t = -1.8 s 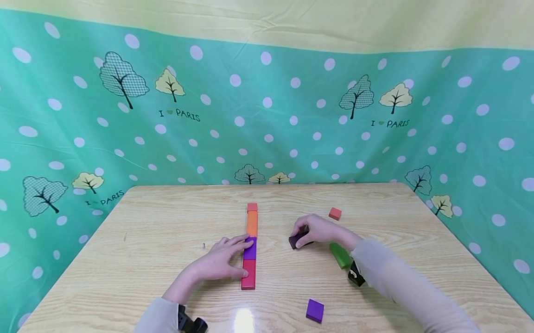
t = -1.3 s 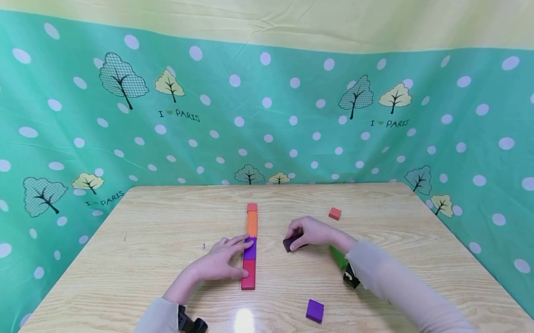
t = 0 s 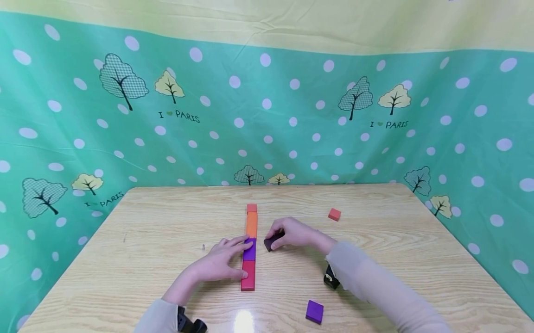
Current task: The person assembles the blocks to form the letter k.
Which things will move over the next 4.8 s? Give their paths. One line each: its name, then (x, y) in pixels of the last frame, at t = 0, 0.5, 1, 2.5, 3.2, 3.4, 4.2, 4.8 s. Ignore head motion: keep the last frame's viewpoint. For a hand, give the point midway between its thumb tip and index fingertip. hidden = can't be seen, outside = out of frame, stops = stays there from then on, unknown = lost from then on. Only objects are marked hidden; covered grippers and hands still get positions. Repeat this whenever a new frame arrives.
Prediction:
green rectangular block: (340, 256) (340, 256) (340, 256) (340, 256) (340, 256) (340, 254) (338, 253) (328, 253)
right hand: (265, 246) (259, 244) (257, 243) (308, 241) (328, 248) (333, 251) (334, 256) (324, 256)

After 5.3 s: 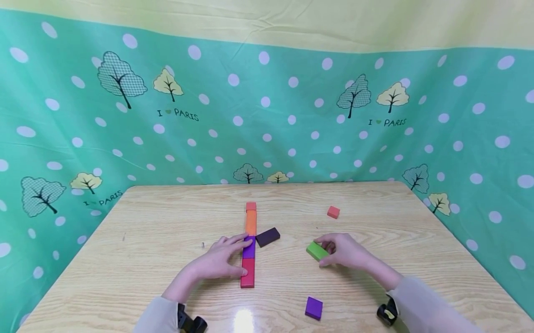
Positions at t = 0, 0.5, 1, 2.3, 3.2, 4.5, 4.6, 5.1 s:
green rectangular block: (319, 253) (308, 254) (298, 253) (277, 257) (269, 256) stops
right hand: (315, 255) (304, 256) (294, 256) (272, 260) (264, 261) (301, 228) (305, 225) (317, 218)

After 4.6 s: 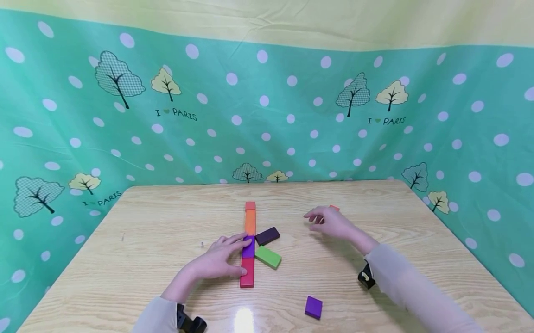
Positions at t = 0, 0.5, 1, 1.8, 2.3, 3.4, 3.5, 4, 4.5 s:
small coral square block: (335, 208) (335, 208) (332, 212) (328, 216) (323, 217) (303, 223) (302, 223) (293, 226) (288, 227)
right hand: (305, 224) (316, 217) (325, 215) (323, 216) (317, 218) (296, 226) (295, 226) (287, 229) (282, 231)

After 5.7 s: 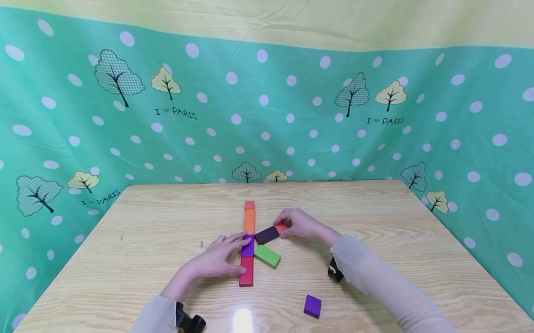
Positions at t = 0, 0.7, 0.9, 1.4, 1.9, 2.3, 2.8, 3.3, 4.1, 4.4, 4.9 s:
small purple square block: (312, 306) (312, 306) (312, 306) (312, 306) (312, 306) (312, 306) (312, 306) (312, 305) (302, 291) (295, 282) (289, 273)
right hand: (274, 233) (273, 232) (276, 231) (293, 236) (299, 262) (300, 283) (303, 307) (302, 311) (294, 296) (289, 289) (283, 279)

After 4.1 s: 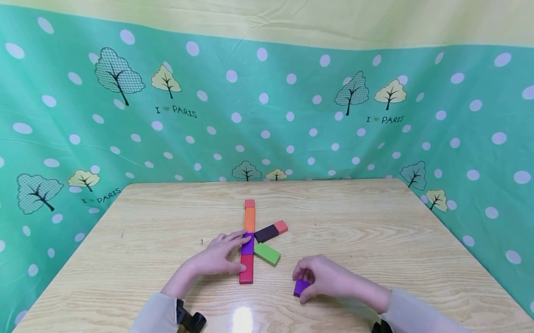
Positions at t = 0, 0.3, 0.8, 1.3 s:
small purple square block: (302, 289) (295, 280) (288, 271) (285, 266)
right hand: (294, 293) (289, 286) (283, 276) (280, 270)

